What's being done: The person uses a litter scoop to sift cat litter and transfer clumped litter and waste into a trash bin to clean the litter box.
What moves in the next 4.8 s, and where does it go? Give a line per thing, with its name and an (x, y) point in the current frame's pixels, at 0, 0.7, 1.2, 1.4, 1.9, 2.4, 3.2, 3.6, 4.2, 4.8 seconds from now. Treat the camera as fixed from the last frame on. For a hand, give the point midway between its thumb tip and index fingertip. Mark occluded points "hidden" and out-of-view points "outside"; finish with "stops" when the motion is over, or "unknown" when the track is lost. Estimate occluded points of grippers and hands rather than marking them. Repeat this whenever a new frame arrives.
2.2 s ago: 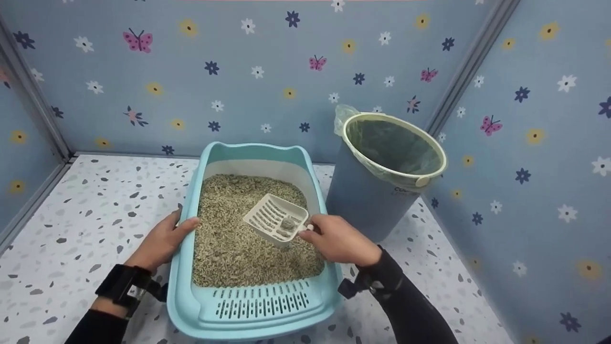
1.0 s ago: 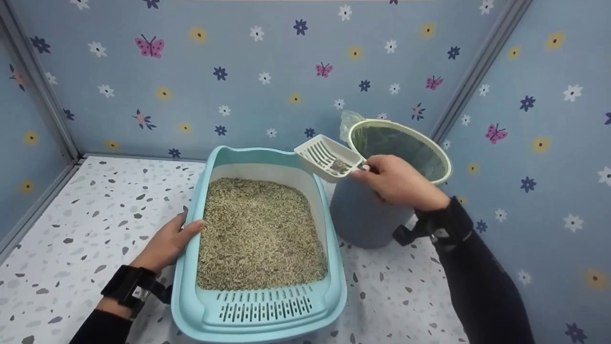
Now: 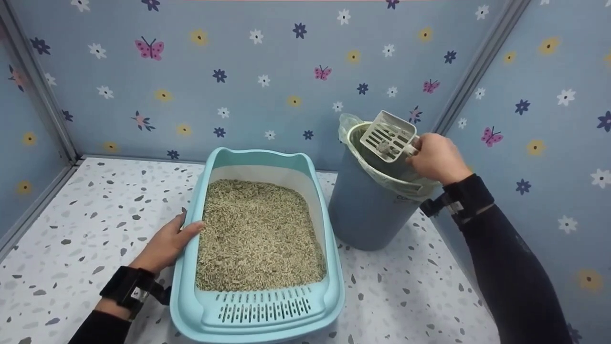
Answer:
beige slotted litter scoop: (390, 138) (389, 141) (359, 130) (314, 150) (261, 202) (253, 222) stops
left hand: (192, 211) (192, 211) (192, 210) (192, 210) (191, 210) (191, 211) (191, 211) (192, 211) (191, 241) (180, 230)
right hand: (402, 156) (410, 153) (375, 152) (332, 171) (276, 211) (269, 230) (289, 206) (325, 210) (321, 219) (315, 233)

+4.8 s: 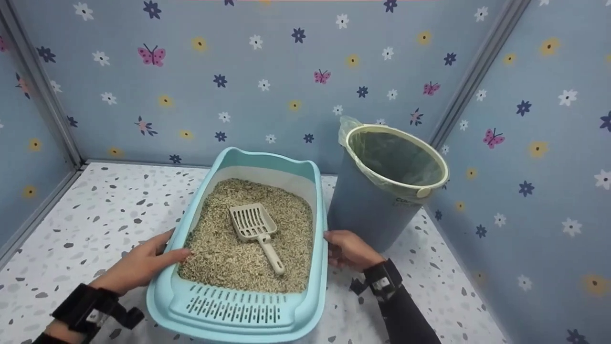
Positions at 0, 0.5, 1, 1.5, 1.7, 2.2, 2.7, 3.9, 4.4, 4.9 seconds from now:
light blue litter box: (246, 243) (245, 242) (241, 241) (236, 242) (233, 241) (230, 241) (229, 240) (231, 235) (230, 230) (230, 230)
left hand: (180, 233) (170, 260) (152, 249) (144, 249) (137, 239) (130, 252) (133, 231) (138, 261) (130, 240) (139, 246)
right hand: (315, 236) (312, 222) (314, 228) (314, 226) (310, 233) (320, 223) (322, 237) (329, 230) (326, 249) (322, 223)

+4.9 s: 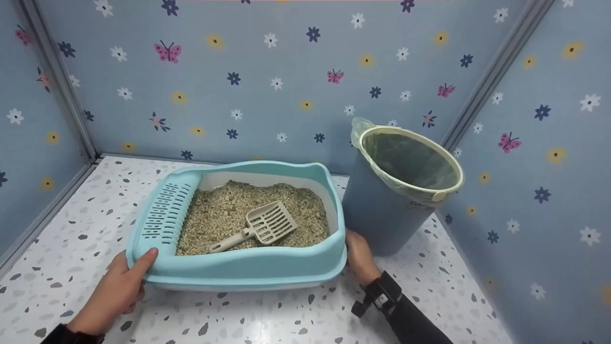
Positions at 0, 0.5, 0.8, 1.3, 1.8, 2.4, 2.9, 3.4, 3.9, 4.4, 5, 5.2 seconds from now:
light blue litter box: (241, 226) (241, 226) (241, 228) (246, 228) (245, 229) (247, 231) (252, 233) (254, 234) (257, 234) stops
left hand: (151, 240) (148, 225) (152, 236) (155, 209) (172, 218) (176, 222) (172, 207) (175, 222) (183, 211) (190, 208) stops
right hand: (331, 223) (332, 242) (329, 229) (327, 252) (333, 233) (332, 232) (332, 257) (318, 227) (321, 243) (328, 255) (308, 188) (271, 191)

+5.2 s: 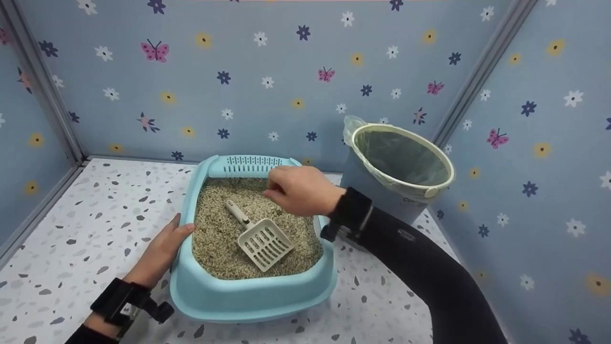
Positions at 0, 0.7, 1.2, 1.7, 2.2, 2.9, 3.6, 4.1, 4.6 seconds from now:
beige slotted litter scoop: (262, 241) (261, 243) (263, 244) (255, 234) (274, 200) hidden hidden (299, 200) (291, 197)
right hand: (263, 192) (236, 216) (247, 213) (269, 200) (273, 170) (274, 167) unknown

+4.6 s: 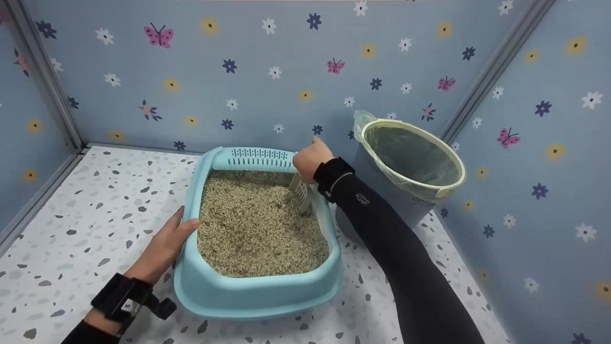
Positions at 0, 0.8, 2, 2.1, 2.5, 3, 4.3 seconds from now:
beige slotted litter scoop: (301, 194) (292, 200) (242, 215) (237, 216) (235, 216) (226, 214) (254, 179)
right hand: (300, 167) (293, 177) (254, 211) (250, 211) (246, 211) (244, 207) (272, 189)

